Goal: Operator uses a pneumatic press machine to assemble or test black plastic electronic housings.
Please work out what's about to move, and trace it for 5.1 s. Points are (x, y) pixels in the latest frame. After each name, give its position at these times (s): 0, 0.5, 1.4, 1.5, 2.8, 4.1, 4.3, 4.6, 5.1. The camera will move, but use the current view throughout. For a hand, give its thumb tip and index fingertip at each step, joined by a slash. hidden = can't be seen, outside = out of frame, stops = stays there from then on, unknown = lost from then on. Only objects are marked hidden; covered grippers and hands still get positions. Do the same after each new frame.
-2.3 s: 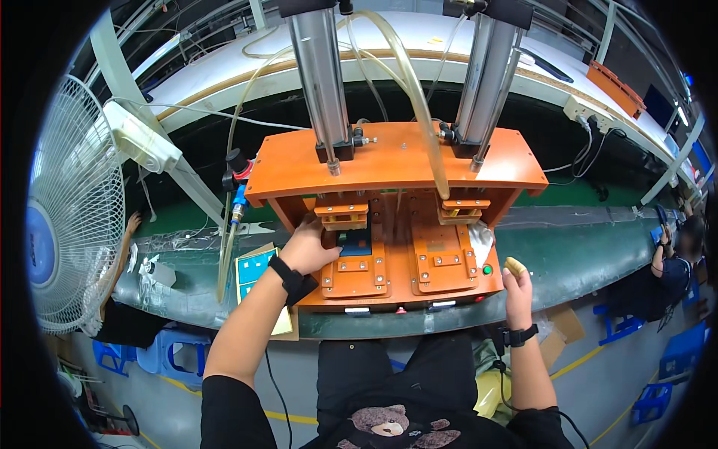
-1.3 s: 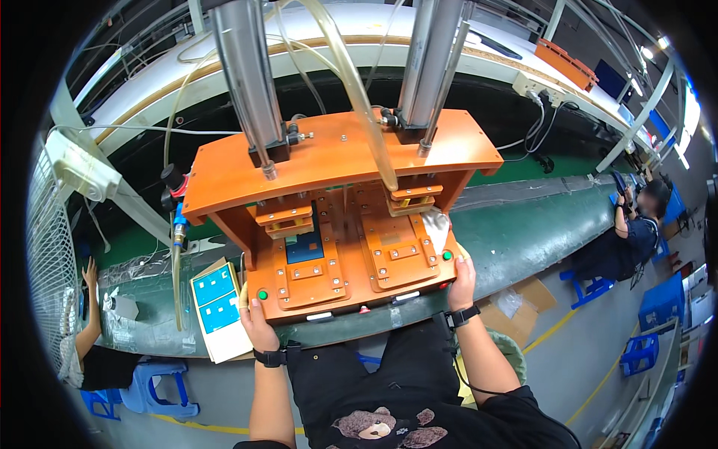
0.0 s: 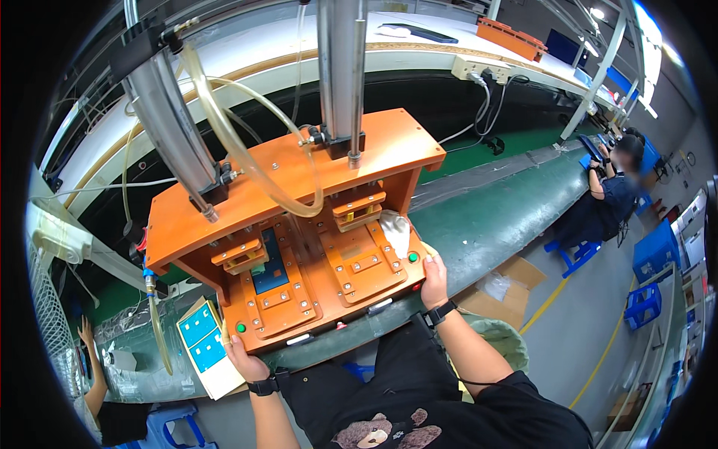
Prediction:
black plastic phone housing: (495, 145) (495, 145) (495, 145) (495, 145) (495, 145) (427, 305) (324, 363) (305, 348) (276, 304)
left hand: (231, 337)/(229, 320) (230, 337)/(228, 320) (229, 337)/(227, 320) (229, 337)/(227, 320) (222, 349)/(220, 327) (298, 394)/(264, 370) (373, 431)/(352, 382) (342, 402)/(323, 363) (293, 342)/(272, 302)

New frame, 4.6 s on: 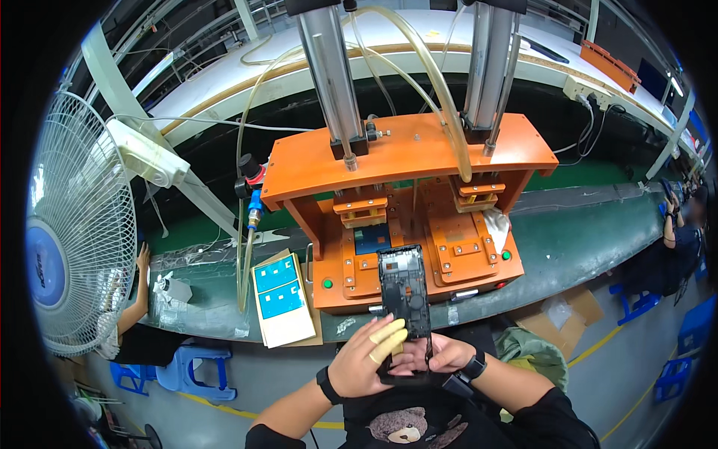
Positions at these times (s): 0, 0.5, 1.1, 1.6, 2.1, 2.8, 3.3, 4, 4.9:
black plastic phone housing: (404, 309) (380, 264) (373, 257) (374, 259) (374, 259) (374, 259) (375, 255) (560, 231) hidden
blue adhesive film: (371, 238) hidden hidden hidden hidden hidden hidden (556, 223) hidden
blue adhesive film: (279, 301) (279, 301) (279, 301) (279, 301) (279, 301) (208, 299) (343, 370) (370, 263) (357, 257)
left hand: (403, 376)/(405, 332) (377, 308)/(372, 264) (373, 296)/(370, 250) (341, 312)/(331, 286) (314, 309)/(297, 295) (190, 301)/(193, 303) (310, 351)/(309, 349) (350, 234)/(352, 220) (339, 228)/(339, 215)
right hand: (430, 364)/(390, 337) (443, 341)/(399, 327) (463, 345)/(436, 335) (447, 340)/(426, 331) (343, 365)/(330, 345) (323, 365)/(306, 333) (384, 285)/(383, 271) (578, 269)/(572, 263) (519, 209)/(513, 207)

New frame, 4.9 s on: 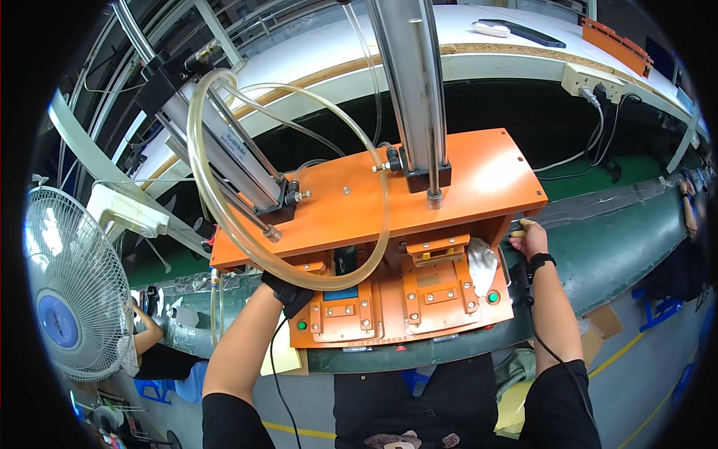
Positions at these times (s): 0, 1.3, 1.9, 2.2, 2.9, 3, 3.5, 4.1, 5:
black plastic phone housing: hidden (579, 183) (579, 183) (579, 183) (579, 183) (579, 183) (579, 183) (571, 187) (357, 371)
left hand: (321, 262)/(323, 247) (301, 321)/(291, 305) (295, 326)/(294, 308) (293, 326)/(296, 309) (284, 328)/(291, 311) (282, 329)/(289, 313) (280, 337)/(293, 318) (286, 331)/(293, 313) (370, 432)/(354, 383)
right hand: (525, 222)/(519, 221) (517, 290)/(508, 275) (518, 292)/(509, 276) (515, 294)/(508, 277) (510, 308)/(508, 292) (526, 296)/(521, 287) (563, 201)/(575, 190) (579, 197)/(580, 203) (401, 423)/(368, 383)

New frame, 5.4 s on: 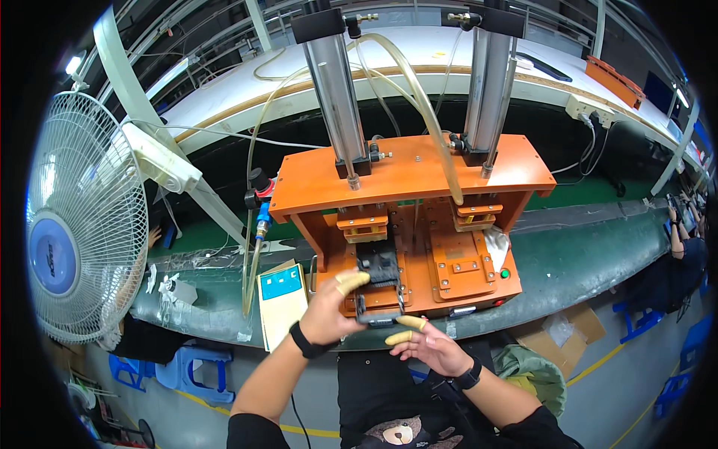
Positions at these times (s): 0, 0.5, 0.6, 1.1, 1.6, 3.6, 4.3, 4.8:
black plastic phone housing: (378, 281) (374, 272) (374, 271) (377, 269) (377, 269) (377, 269) (373, 270) (539, 305)
blue adhesive film: (280, 282) (280, 282) (280, 282) (280, 282) (280, 282) hidden (363, 349) (367, 285)
pale yellow backing sheet: (284, 309) (284, 309) (284, 309) (284, 309) (284, 309) (530, 394) hidden hidden
left hand: (370, 321)/(368, 281) (361, 308)/(369, 266) (364, 309)/(363, 262) (344, 334)/(331, 298) (325, 344)/(307, 323) (366, 350)/(370, 347) (332, 329)/(335, 325) (345, 255)/(349, 244)
right hand: (427, 340)/(398, 322) (460, 356)/(449, 332) (454, 360)/(442, 337) (418, 371)/(404, 350) (405, 373)/(392, 354) (538, 404)/(537, 404) (387, 301)/(384, 284) (596, 298)/(586, 283)

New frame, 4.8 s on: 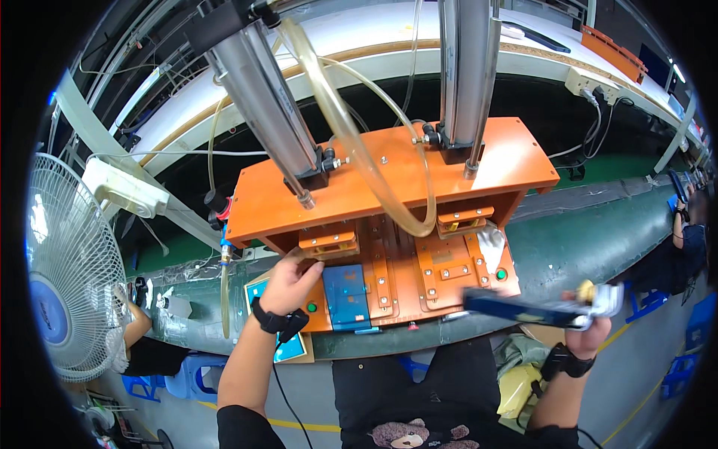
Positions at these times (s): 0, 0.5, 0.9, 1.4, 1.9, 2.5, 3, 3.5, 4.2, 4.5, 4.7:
black plastic phone housing: (536, 309) (538, 213) hidden hidden hidden hidden hidden hidden hidden hidden hidden
black plastic phone housing: hidden hidden (554, 165) (554, 165) (554, 165) (540, 160) (593, 266) (421, 347) (343, 296) (347, 286) (346, 286)
blue adhesive film: (347, 296) (349, 276) (350, 273) (351, 269) (352, 264) (352, 264) (352, 264) (352, 264) hidden hidden hidden
left hand: (321, 266)/(324, 253) (323, 225)/(326, 214) (319, 236)/(319, 226) (318, 243)/(317, 235) (327, 316)/(320, 284) (314, 318)/(301, 293) (321, 319)/(306, 295) (405, 410)/(415, 372) (335, 317)/(339, 275) (341, 313)/(346, 274) (348, 322)/(346, 276)
right hand: (598, 302)/(589, 285) (547, 219)/(537, 216) (511, 198)/(507, 201) (506, 197)/(502, 203) (505, 192)/(504, 193) (531, 180)/(549, 163) (594, 285)/(582, 279) (443, 405)/(402, 375) (422, 374)/(399, 353) (449, 367)/(431, 348) (438, 369)/(421, 350)

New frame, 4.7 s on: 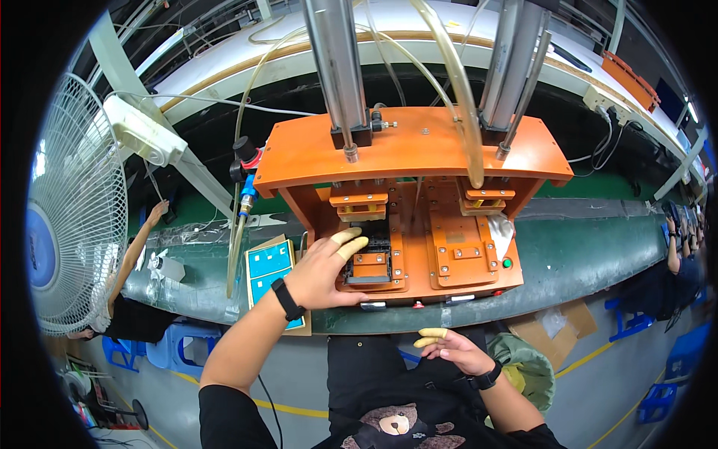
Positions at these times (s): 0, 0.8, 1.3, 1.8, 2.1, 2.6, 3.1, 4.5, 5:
black plastic phone housing: (368, 253) (374, 256) (374, 256) (374, 256) (374, 256) (381, 247) (564, 261) hidden hidden
blue adhesive film: (289, 320) (289, 320) (279, 317) (242, 310) (194, 317) (356, 321) (356, 254) (371, 235) (371, 235)
left hand: (358, 294)/(364, 246) (307, 308)/(291, 284) (309, 328)/(297, 315) (218, 298)/(219, 297) (185, 326)/(187, 322) (325, 303)/(327, 290) (338, 220)/(342, 206) (343, 218)/(352, 201) (324, 264)/(318, 244)
right hand: (440, 352)/(424, 332) (368, 359)/(354, 340) (313, 322)/(314, 326) (307, 320)/(311, 325) (329, 341)/(325, 325) (416, 274)/(407, 258) (588, 296)/(585, 286) (525, 210)/(520, 209) (518, 267)/(512, 255)

